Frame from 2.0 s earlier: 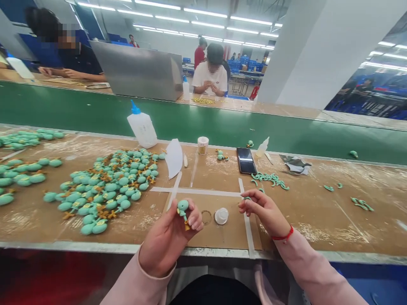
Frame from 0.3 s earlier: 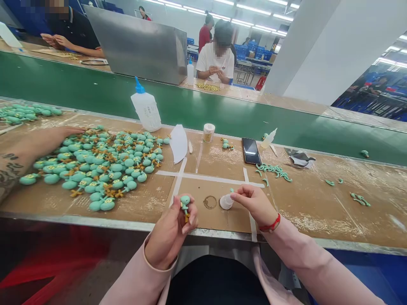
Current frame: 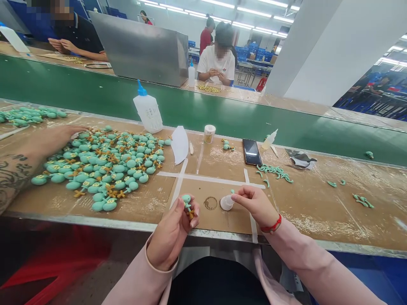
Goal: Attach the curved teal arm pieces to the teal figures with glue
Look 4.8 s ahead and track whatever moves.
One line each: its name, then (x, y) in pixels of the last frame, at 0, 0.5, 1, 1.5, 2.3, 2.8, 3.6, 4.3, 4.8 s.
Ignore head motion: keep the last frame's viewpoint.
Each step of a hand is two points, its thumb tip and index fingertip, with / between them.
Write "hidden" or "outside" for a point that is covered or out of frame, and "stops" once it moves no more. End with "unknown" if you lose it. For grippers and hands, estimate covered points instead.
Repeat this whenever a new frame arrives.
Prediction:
teal figure with orange legs: (187, 204) (191, 206) (193, 209) (194, 207) (216, 208) (215, 209) (217, 208) (219, 212) (217, 220)
curved teal arm piece: (233, 192) (236, 189) (235, 198) (236, 194) (236, 196) (237, 198) (231, 201) (230, 213) (225, 233)
left hand: (185, 196)/(194, 200) (190, 200)/(197, 205) (191, 204)/(200, 206) (197, 205)/(202, 202) (223, 215)/(218, 198) (223, 215)/(216, 199) (225, 217)/(217, 200) (223, 221)/(221, 202) (218, 229)/(222, 218)
right hand: (230, 196)/(236, 201) (236, 192)/(240, 199) (236, 202)/(243, 207) (236, 198)/(243, 204) (238, 196)/(232, 204) (239, 197)/(233, 205) (232, 206)/(231, 213) (233, 220)/(228, 226) (228, 230)/(234, 227)

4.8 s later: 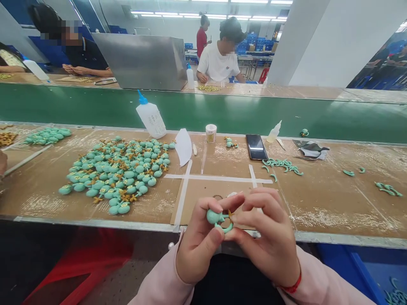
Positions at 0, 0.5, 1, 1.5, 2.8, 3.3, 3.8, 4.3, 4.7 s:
teal figure with orange legs: (217, 217) (218, 229) (218, 232) (218, 236) (228, 229) (228, 227) (219, 220) (206, 212) (206, 195)
curved teal arm piece: (225, 230) (224, 246) (224, 249) (227, 250) (230, 244) (230, 242) (223, 241) (214, 232) (214, 193)
left hand: (217, 226)/(221, 215) (224, 252)/(226, 231) (223, 256)/(224, 239) (228, 263)/(226, 245) (230, 252)/(232, 234) (230, 250)/(230, 234) (220, 255)/(221, 224) (211, 236)/(213, 219) (204, 199)/(218, 191)
right hand: (228, 226)/(233, 224) (220, 250)/(224, 224) (221, 256)/(227, 229) (223, 255)/(227, 231) (226, 247)/(235, 229) (226, 243)/(239, 227) (228, 250)/(230, 225) (222, 233)/(219, 218) (223, 201)/(226, 209)

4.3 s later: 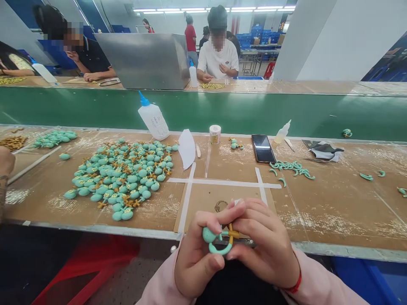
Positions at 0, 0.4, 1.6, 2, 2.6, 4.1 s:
teal figure with orange legs: (213, 234) (211, 208) (230, 119) (271, 135) stops
curved teal arm piece: (221, 251) (218, 200) hidden (270, 136) stops
teal figure with orange legs: hidden hidden hidden hidden (194, 181) (208, 203)
left hand: (218, 259)/(220, 237) (210, 211)/(224, 201) (159, 180)/(157, 177) unknown
right hand: (231, 257)/(226, 235) (231, 214)/(233, 223) (240, 131)/(243, 128) (276, 161)/(282, 160) (283, 167)/(286, 166) (272, 186)/(269, 186)

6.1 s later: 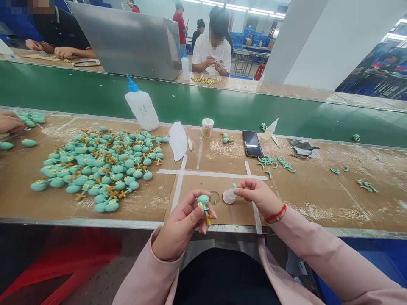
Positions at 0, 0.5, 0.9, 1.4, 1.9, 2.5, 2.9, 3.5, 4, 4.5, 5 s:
teal figure with orange legs: (203, 204) (205, 203) (206, 204) (206, 203) (205, 201) (211, 201) (214, 199) (214, 199) (216, 202) (212, 211) (214, 218)
curved teal arm piece: (235, 186) (237, 183) (226, 202) (238, 194) (237, 194) (230, 197) (230, 197) (227, 197) (226, 205) (216, 228) (218, 234)
left hand: (205, 206)/(211, 197) (207, 204)/(213, 194) (213, 209)/(209, 192) (211, 208)/(209, 191) (209, 205)/(208, 189) (219, 211)/(212, 189) (222, 209)/(214, 188) (222, 207)/(214, 189) (222, 211)/(219, 189) (213, 230)/(214, 199) (219, 242)/(219, 212)
right hand: (232, 191)/(239, 193) (236, 188)/(240, 190) (226, 208)/(228, 210) (242, 194)/(244, 198) (241, 195)/(244, 199) (232, 198)/(229, 201) (231, 200)/(230, 203) (227, 202)/(227, 204) (228, 212)/(227, 218) (221, 224)/(233, 211) (224, 232)/(221, 217)

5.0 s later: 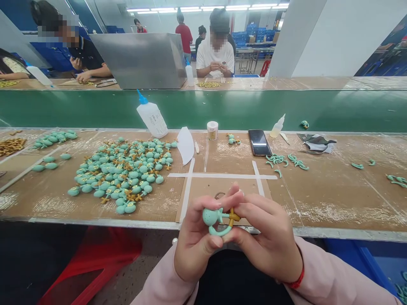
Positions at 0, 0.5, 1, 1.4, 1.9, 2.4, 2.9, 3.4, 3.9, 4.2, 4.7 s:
teal figure with orange legs: (215, 217) (214, 218) (214, 211) (214, 215) (217, 214) (211, 189) (203, 166) stops
curved teal arm piece: (220, 232) (220, 233) (218, 225) (220, 230) (223, 229) (213, 201) (200, 170) stops
small translucent glue bottle: (277, 127) (277, 127) (277, 127) (277, 127) (277, 127) (277, 127) (277, 127) (275, 126) (256, 182) stops
left hand: (219, 239)/(218, 211) (220, 238)/(220, 212) (216, 228)/(214, 205) (218, 236)/(218, 210) (220, 235)/(219, 209) (216, 200)/(216, 180) (204, 169)/(207, 163) (200, 170)/(200, 160) (145, 191)/(139, 185) (144, 193)/(135, 188) (145, 193)/(136, 189)
right hand: (225, 231)/(222, 216) (226, 228)/(225, 219) (225, 223)/(229, 219) (226, 229)/(231, 224) (228, 231)/(227, 219) (236, 203)/(239, 195) (275, 124)/(284, 118) (267, 135)/(272, 127) (263, 178)/(252, 175) (262, 175)/(249, 175) (263, 174)/(249, 176)

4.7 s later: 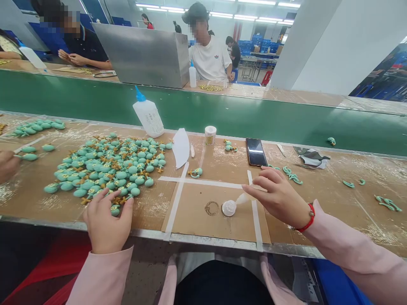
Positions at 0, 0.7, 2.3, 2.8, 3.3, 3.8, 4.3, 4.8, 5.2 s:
small translucent glue bottle: (249, 196) (248, 194) (277, 143) stops
teal figure with orange legs: (116, 208) (116, 208) (102, 217) (121, 214) (167, 207) (169, 209) (185, 210) (184, 216) (182, 218)
curved teal arm piece: hidden hidden hidden hidden (261, 175) (259, 180) (247, 191) (236, 192) (237, 192)
left hand: (131, 197)/(122, 192) (129, 198)/(122, 193) (112, 212)/(99, 215) (122, 217)/(120, 211) (168, 206)/(173, 199) (170, 207)/(172, 197) (185, 210)/(183, 197) (186, 216)/(183, 204) (186, 220)/(183, 205)
right hand: (259, 187)/(244, 189) (259, 187)/(244, 187) (240, 155)/(241, 151) (258, 154)/(256, 156) (264, 176)/(260, 176) (259, 182)/(260, 184) (247, 194)/(250, 196) (233, 199)/(240, 200) (234, 198)/(245, 203)

